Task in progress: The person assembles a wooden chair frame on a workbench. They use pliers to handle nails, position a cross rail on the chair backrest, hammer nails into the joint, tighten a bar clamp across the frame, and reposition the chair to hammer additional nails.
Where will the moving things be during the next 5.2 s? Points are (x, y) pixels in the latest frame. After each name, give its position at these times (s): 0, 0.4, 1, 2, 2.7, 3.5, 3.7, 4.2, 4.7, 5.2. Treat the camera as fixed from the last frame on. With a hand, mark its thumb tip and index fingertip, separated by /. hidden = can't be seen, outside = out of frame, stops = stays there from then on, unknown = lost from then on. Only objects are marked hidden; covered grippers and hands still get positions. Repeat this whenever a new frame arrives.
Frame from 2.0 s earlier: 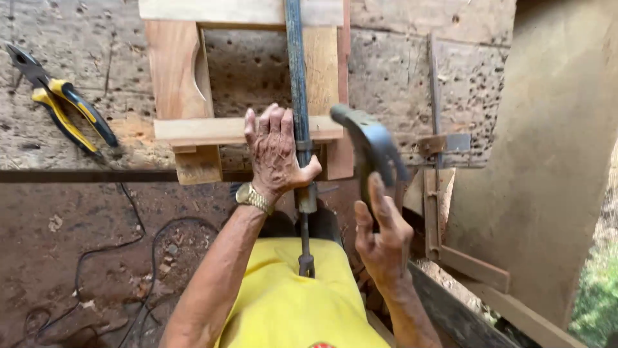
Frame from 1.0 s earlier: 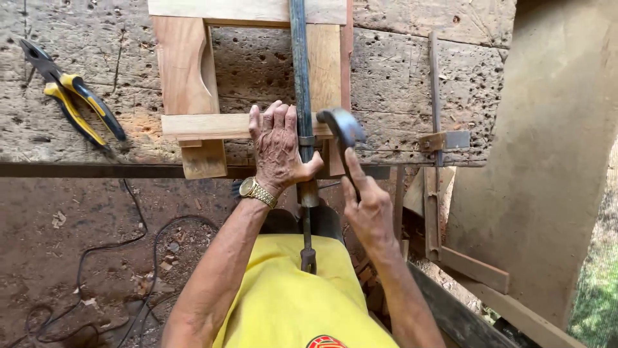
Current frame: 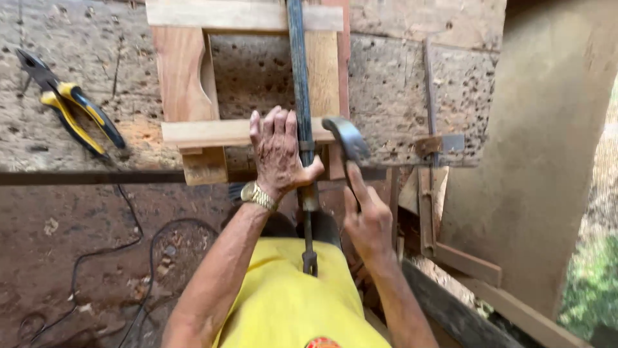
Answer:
claw hammer: (351, 164) (380, 128) (373, 127) stops
long metal bar clamp: (299, 68) (299, 68) (299, 64) (298, 51) (302, 62) (306, 43) (299, 28) (295, 42) (301, 44) (385, 150)
wooden chair backrest frame: (251, 75) (251, 75) (251, 75) (251, 75) (251, 75) (251, 75) (251, 75) (251, 75) (264, 93) (254, 32)
left hand: (313, 159)/(296, 112) (310, 159)/(290, 113) (327, 187)/(309, 185) (310, 168)/(305, 175) (306, 157)/(290, 168) (81, 162)/(98, 173) (127, 220)/(138, 229) (118, 57)/(105, 45) (258, 53)/(267, 7) outside
right hand: (350, 192)/(355, 165) (377, 152)/(386, 131) (319, 243)/(298, 262) (299, 262)/(318, 258) (296, 262)/(307, 267) (297, 235)/(337, 242) (302, 126)/(327, 126) (307, 90)/(309, 87) (288, 129)/(291, 129) (336, 202)/(335, 219)

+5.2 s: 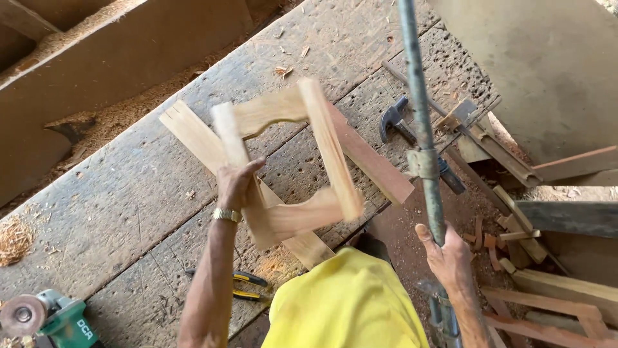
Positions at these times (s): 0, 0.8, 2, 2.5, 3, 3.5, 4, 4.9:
long metal bar clamp: (427, 169) (419, 171) (322, 171) (305, 170) (299, 164) (298, 161) (300, 163) (298, 169)
wooden chair backrest frame: (287, 162) (288, 206) (301, 207) stops
left hand: (263, 161)/(252, 168) (295, 231)/(302, 243) (342, 183)/(359, 201) (315, 180)/(327, 197) (316, 170)/(317, 184) (318, 173)/(316, 186) (293, 155)/(267, 137) (367, 233)/(369, 206)
right hand: (422, 231)/(431, 242) (455, 218)/(458, 233) (362, 219)/(365, 202) (350, 249)/(353, 229) (339, 234)/(338, 216) (344, 223)/(339, 204) (346, 223)/(347, 208) (427, 315)/(441, 300)

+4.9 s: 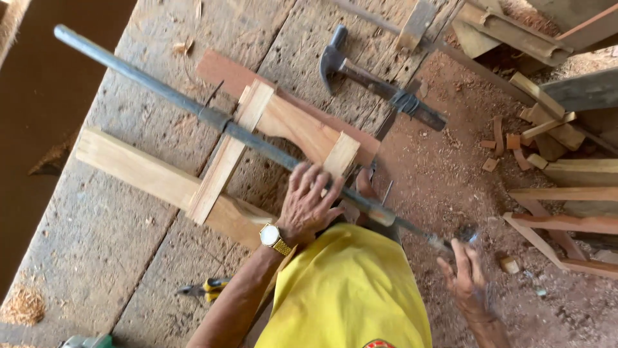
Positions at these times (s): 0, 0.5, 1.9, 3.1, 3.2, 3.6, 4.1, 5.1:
long metal bar clamp: (256, 143) (252, 161) (274, 157) (257, 158) (258, 159) (255, 160) (250, 157) (265, 144)
left hand: (348, 205)/(341, 175) (346, 180)/(353, 170) (336, 229)/(329, 180) (342, 216)/(322, 178) (342, 215)/(322, 178) (340, 213)/(321, 177) (342, 211)/(324, 182) (223, 143)/(217, 143)
right hand: (441, 257)/(455, 240) (436, 292)/(444, 274) (452, 286)/(460, 266) (445, 280)/(458, 263) (446, 280)/(457, 264) (447, 274)/(455, 265) (413, 259)/(437, 260) (446, 240)/(450, 239)

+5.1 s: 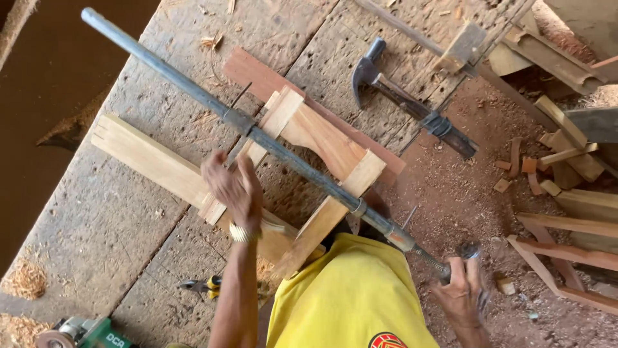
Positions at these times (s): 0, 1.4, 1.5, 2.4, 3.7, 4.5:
claw hammer: (408, 104) (389, 126) (387, 124) (414, 101) (404, 102) (410, 113)
left hand: (240, 157)/(232, 152) (289, 144)/(258, 151) (292, 144)/(257, 156) (286, 140)/(258, 152) (287, 151)/(257, 156) (266, 135)/(266, 141)
right hand: (447, 263)/(450, 262) (364, 114)/(381, 135) (358, 117)/(377, 131) (389, 96)/(408, 105) (381, 109)/(394, 104) (388, 113)/(398, 107)

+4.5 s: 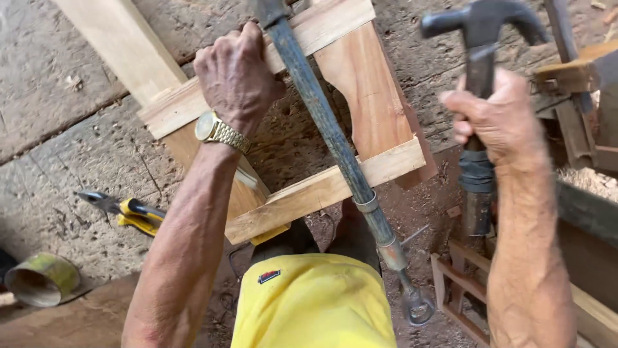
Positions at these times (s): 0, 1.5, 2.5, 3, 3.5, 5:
claw hammer: (478, 111) (489, 210) (465, 196) (473, 135) (463, 136) (452, 101)
long metal bar clamp: (299, 72) (299, 72) (299, 72) (299, 72) (299, 72) (305, 84)
left hand: (257, 42)/(254, 52) (338, 224)/(314, 175) (319, 203)/(317, 189) (320, 210)/(319, 193) (242, 121)/(219, 70) (233, 135)/(204, 79)
right hand: (446, 95)/(464, 93) (460, 209)/(471, 213) (435, 197)/(449, 198) (443, 134)/(458, 133) (433, 132)/(450, 132) (368, 301)/(402, 291)

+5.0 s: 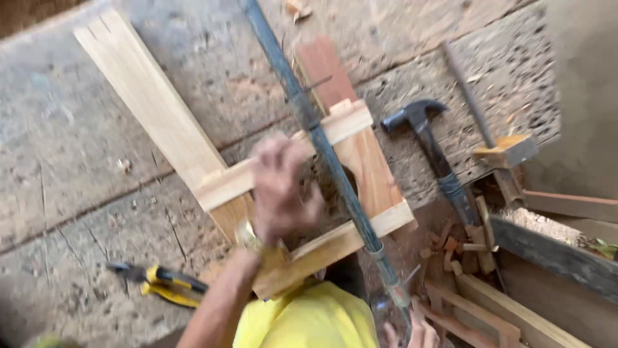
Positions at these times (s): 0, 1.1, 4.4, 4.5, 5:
long metal bar clamp: (323, 147) (335, 151) (339, 154) (353, 143) (310, 156)
left hand: (310, 182)/(309, 146) (407, 275)/(395, 277) (409, 276)/(404, 277) (409, 277)/(402, 275) (396, 267)/(388, 270)
right hand: (386, 323)/(413, 307) (394, 338)/(400, 331) unknown

